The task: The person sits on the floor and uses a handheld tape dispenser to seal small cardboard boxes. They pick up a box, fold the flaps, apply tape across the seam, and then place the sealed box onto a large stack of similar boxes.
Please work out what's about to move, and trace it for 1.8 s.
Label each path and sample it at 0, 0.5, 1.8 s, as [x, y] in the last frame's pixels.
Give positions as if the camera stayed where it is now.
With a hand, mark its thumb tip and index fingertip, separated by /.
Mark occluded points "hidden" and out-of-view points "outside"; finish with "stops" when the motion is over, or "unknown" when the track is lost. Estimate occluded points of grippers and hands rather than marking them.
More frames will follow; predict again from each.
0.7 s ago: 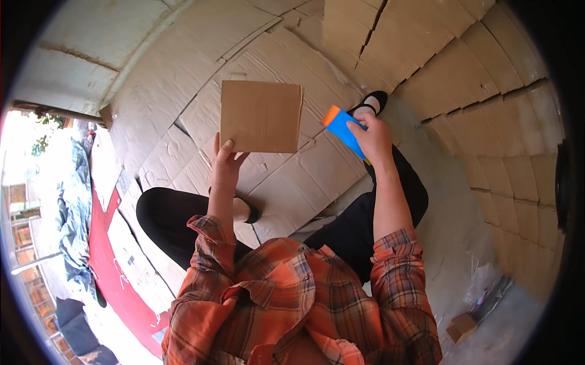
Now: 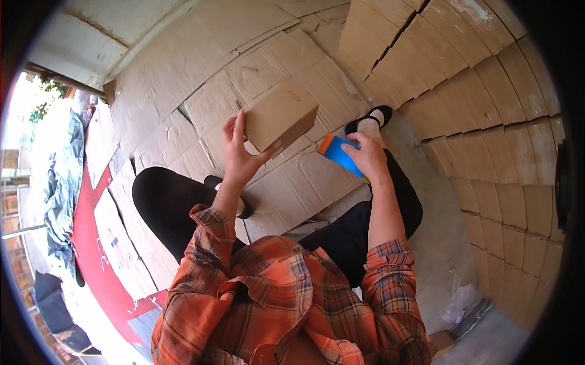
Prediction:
small brown cardboard box: [281, 116] [282, 150] [291, 173]
blue and orange tape dispenser: [342, 154] [319, 178] [340, 199]
left hand: [270, 148]/[243, 110] [282, 168]/[283, 129] [291, 182]/[278, 160]
right hand: [344, 146]/[351, 136] [314, 170]/[322, 154] [331, 189]/[337, 163]

